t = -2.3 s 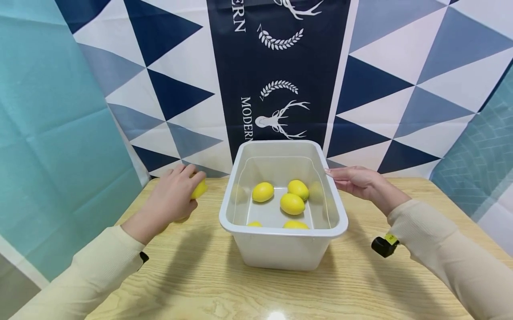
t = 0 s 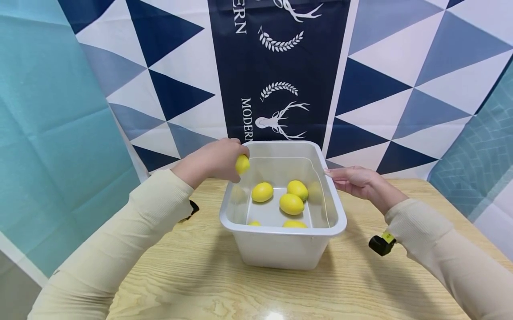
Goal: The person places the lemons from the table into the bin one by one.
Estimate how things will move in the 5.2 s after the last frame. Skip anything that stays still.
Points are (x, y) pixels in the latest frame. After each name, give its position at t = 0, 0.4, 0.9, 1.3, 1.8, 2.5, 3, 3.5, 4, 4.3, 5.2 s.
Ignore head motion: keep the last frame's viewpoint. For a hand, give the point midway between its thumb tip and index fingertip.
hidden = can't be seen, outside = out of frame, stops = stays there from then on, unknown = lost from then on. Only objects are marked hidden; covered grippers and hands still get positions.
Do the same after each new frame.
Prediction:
yellow lemon: (241, 164) (253, 170) (263, 175) (260, 208) stops
left hand: (250, 171) (260, 177) (274, 181) (276, 169) (248, 158) (192, 182) (177, 200) (174, 213) (170, 212) stops

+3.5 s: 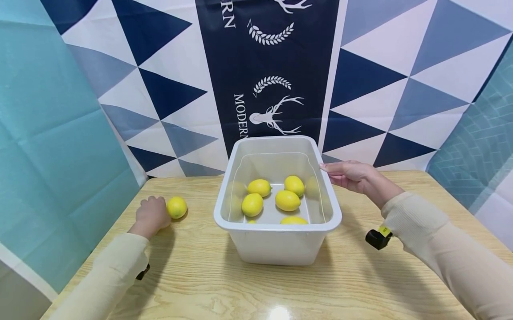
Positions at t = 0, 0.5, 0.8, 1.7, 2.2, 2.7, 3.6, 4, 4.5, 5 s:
yellow lemon: (156, 216) (157, 213) (158, 211) (159, 213) (160, 215) (160, 215) (160, 207) (164, 204) (169, 205) (175, 206)
left hand: (170, 213) (167, 211) (165, 210) (167, 210) (169, 215) (170, 215) (173, 207) (176, 205) (178, 206) (186, 206)

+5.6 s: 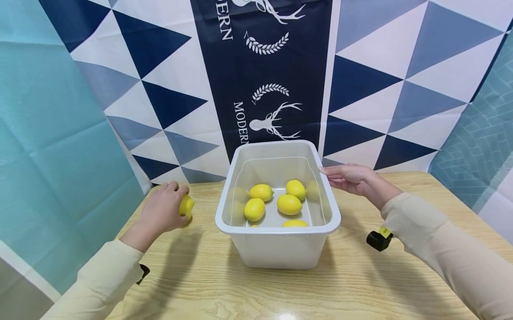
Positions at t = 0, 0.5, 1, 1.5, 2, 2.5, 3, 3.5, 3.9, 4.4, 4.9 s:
yellow lemon: (184, 205) (192, 195) (199, 194) (205, 188) (219, 180) (234, 176) (249, 163) (253, 157) (262, 156) (277, 196) (277, 196)
left hand: (194, 206) (203, 197) (209, 195) (214, 189) (229, 183) (244, 179) (259, 166) (268, 159) (275, 158) (278, 152) (235, 150)

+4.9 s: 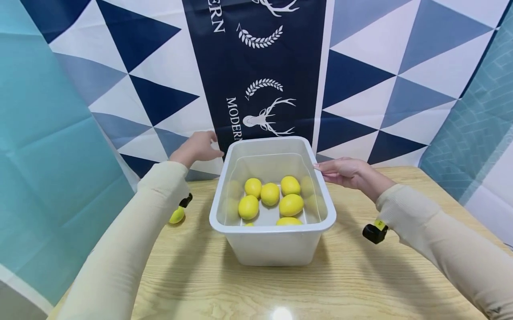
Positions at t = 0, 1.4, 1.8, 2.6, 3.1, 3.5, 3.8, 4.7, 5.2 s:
left hand: (228, 147) (183, 214) (184, 217) (181, 216) (184, 214) (189, 216) (191, 215) stops

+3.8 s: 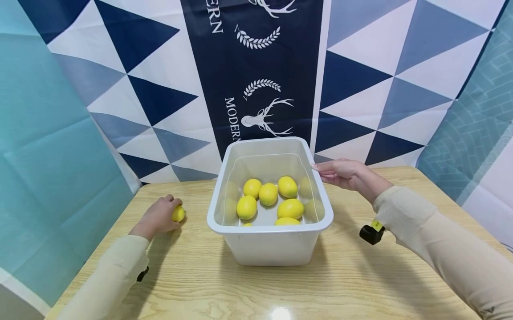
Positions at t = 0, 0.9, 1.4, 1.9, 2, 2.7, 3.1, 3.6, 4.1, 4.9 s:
yellow lemon: (176, 214) (178, 211) (178, 211) (177, 206) (177, 205) (178, 201) (179, 198) (184, 193) (186, 189) (189, 183)
left hand: (189, 214) (188, 213) (190, 211) (188, 206) (188, 206) (190, 202) (191, 200) (195, 196) (199, 192) (201, 189)

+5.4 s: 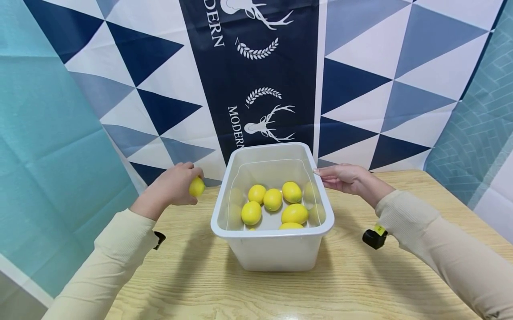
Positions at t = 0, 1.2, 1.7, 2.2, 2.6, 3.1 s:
yellow lemon: (196, 187) (219, 168) (236, 159) (254, 155) (265, 160) (273, 217)
left hand: (206, 191) (229, 170) (246, 164) (264, 160) (273, 163) unknown

